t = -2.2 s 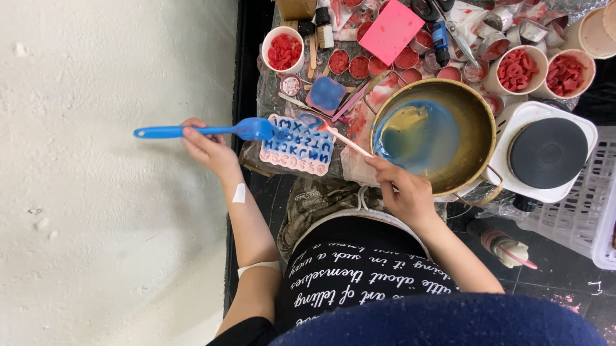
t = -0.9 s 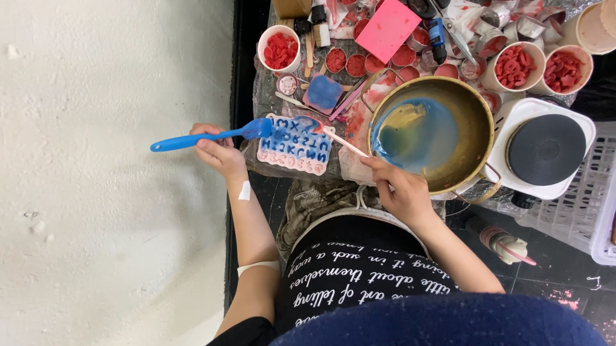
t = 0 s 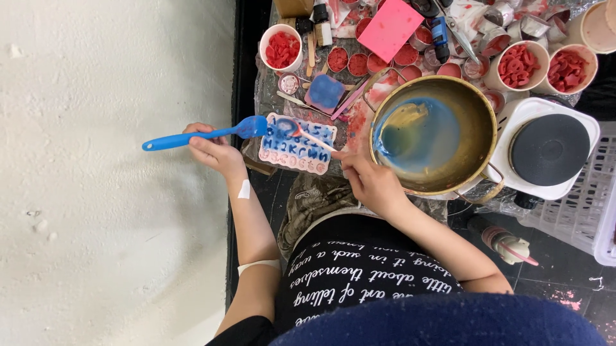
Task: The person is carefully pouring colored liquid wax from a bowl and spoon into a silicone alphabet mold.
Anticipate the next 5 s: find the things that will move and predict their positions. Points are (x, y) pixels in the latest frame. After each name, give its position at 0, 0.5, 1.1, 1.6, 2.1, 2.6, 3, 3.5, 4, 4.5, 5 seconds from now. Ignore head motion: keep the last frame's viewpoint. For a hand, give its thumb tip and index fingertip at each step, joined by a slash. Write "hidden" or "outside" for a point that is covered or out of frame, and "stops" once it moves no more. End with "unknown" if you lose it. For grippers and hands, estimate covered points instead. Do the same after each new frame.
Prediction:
blue silicone spatula: (207, 136) (201, 138) (220, 119) (212, 122) (206, 129) (215, 124) (209, 124) (198, 136) (248, 111) (274, 118) (288, 134)
red spoon with long pale pink handle: (320, 143) (324, 139) (335, 137) (337, 137) (339, 138) (340, 139) (342, 139) (344, 139) (440, 156) (481, 169) (496, 169)
left hand: (189, 139)/(210, 132) (181, 143)/(200, 132) (198, 114)/(215, 114) (200, 117)/(213, 118) (196, 126)/(210, 125) (200, 119)/(215, 120) (198, 121)/(211, 120) (179, 138)/(197, 132) (221, 105)/(242, 104) (257, 103)/(273, 110) (281, 117)/(278, 134)
right hand: (348, 170)/(349, 165) (354, 167)/(355, 164) (364, 168)/(368, 166) (366, 168)/(370, 166) (368, 167)/(371, 166) (369, 168)/(372, 166) (370, 167)/(374, 166) (373, 168)/(376, 166) (482, 182)/(493, 183) (535, 192)/(534, 188) (547, 192)/(548, 190)

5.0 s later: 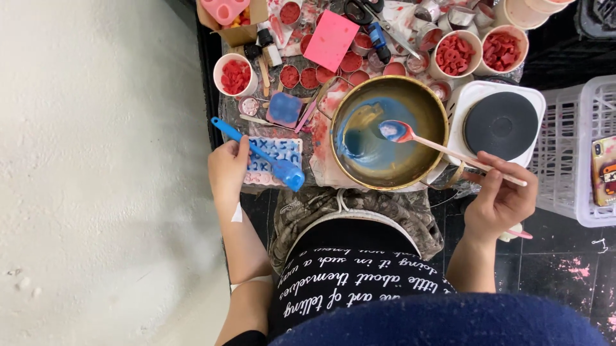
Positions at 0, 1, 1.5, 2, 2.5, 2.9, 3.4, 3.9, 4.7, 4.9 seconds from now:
red spoon with long pale pink handle: (450, 153) (448, 162) (451, 161) (470, 163) (494, 170) (570, 193) (585, 191) (573, 180) (571, 173) (570, 174)
brass pot with wire handles: (390, 133) (390, 133) (390, 133) (390, 133) (400, 130) (512, 148) (561, 147) (556, 139) stops
left hand: (246, 137)/(248, 153) (339, 130)/(333, 132) (365, 135)/(354, 134) (339, 93)/(331, 84) (332, 88)/(326, 94) (447, 86)/(436, 86) (483, 99)/(472, 101) (338, 101)/(337, 92) (256, 117)/(233, 112) (252, 116)/(229, 110)
right hand: (499, 167)/(500, 164) (491, 175)/(495, 169) (495, 175)/(499, 170) (519, 182)/(522, 177) (561, 195)/(555, 191) outside outside outside outside/(611, 209) outside/(613, 208)

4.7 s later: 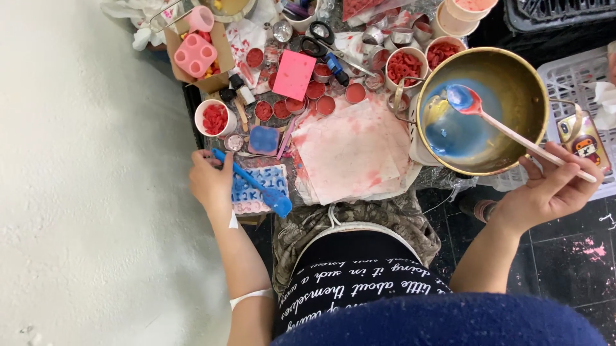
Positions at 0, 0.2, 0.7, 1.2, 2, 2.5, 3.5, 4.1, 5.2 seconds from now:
blue silicone spatula: (251, 181) (250, 181) (233, 162) (366, 126) (420, 159) (392, 139) (408, 145) (395, 131) (394, 132)
red spoon with long pale pink handle: (517, 137) (518, 138) (508, 129) (498, 155) (507, 159) (513, 159) (480, 160) (489, 159) (482, 154)
left hand: (231, 155)/(209, 155) (226, 154)/(205, 154) (186, 153)/(196, 153) (327, 141)/(340, 137) (419, 182)/(417, 180) (360, 132)/(366, 140) (397, 167)/(394, 161) (369, 134)/(372, 138) (359, 141)/(364, 143)
right hand: (572, 168)/(562, 161) (573, 168)/(565, 159) (574, 166)/(556, 152) (565, 185)/(554, 176) (563, 190)/(553, 183) (560, 199)/(561, 190) (499, 187)/(505, 185) (511, 190)/(517, 185) (513, 180)/(511, 178)

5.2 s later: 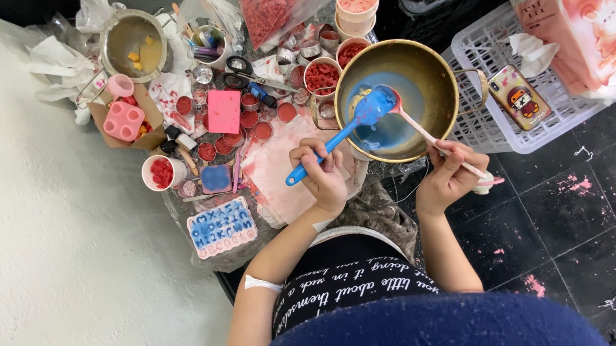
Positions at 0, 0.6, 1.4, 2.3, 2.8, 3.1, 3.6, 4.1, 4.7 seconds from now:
blue silicone spatula: (340, 136) (350, 139) (344, 127) (342, 139) (353, 143) (356, 140) (343, 126) (346, 125) (341, 128)
left hand: (307, 155)/(314, 155) (323, 162)/(327, 161) (309, 144)/(316, 144) (318, 156)/(321, 155) (334, 170)/(333, 162) (345, 169)/(344, 162) (309, 139)/(316, 139) stops
right hand: (460, 153)/(459, 151) (462, 151)/(460, 150) (461, 147)/(461, 148) (460, 154)/(463, 151) (451, 154)/(455, 153) (454, 148)/(456, 150) (452, 150)/(455, 151) (449, 148)/(450, 150) (453, 151)/(457, 150)

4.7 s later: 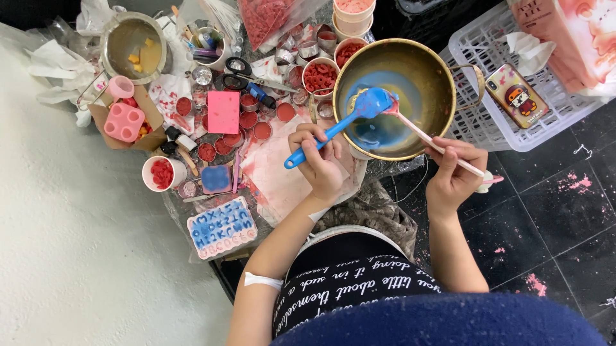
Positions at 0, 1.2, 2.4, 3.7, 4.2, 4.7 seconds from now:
blue silicone spatula: (339, 128) (331, 119) (372, 133) (376, 130) (373, 132) (376, 119)
red spoon with long pale pink handle: (424, 136) (452, 136) (397, 141) (359, 139) (348, 136) (300, 126)
left hand: (306, 140)/(313, 140) (296, 129)/(303, 130) (398, 157)/(409, 133) (357, 152)/(363, 151) (345, 154)/(355, 142) (294, 136)/(309, 133)
right hand: (451, 149)/(455, 148) (488, 159)/(478, 151) (398, 165)/(404, 154) (388, 115)/(391, 101) (400, 110)/(405, 100) (379, 128)/(381, 115)

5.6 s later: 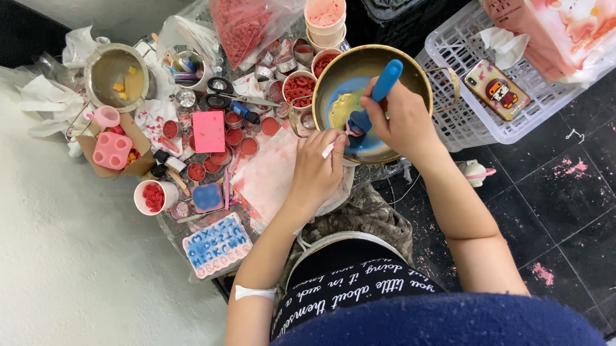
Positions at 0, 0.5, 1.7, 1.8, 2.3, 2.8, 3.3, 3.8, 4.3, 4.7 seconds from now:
blue silicone spatula: (373, 98) (362, 100) (401, 113) (387, 121) (431, 111) (382, 109) (379, 105) (360, 98) (382, 86) (437, 106)
red spoon with long pale pink handle: (339, 140) (332, 137) (330, 141) (331, 140) (329, 145) (334, 152) (335, 152) (334, 153) (330, 154) (326, 161)
left hand: (342, 138)/(345, 141) (335, 134)/(338, 139) (328, 137)/(335, 145) (330, 138)/(337, 147) (324, 142)/(332, 150) (335, 161)/(339, 157) (336, 163)/(339, 159) (337, 162)/(338, 158) (331, 163)/(334, 158) (326, 173)/(331, 161)
right hand: (364, 101)/(371, 93) (353, 104)/(361, 96) (389, 110)/(395, 107) (378, 116)/(385, 112) (422, 101)/(424, 102) (370, 104)/(378, 105) (367, 100)/(374, 102) (348, 96)/(355, 91) (370, 85)/(372, 85) (443, 93)/(437, 100)

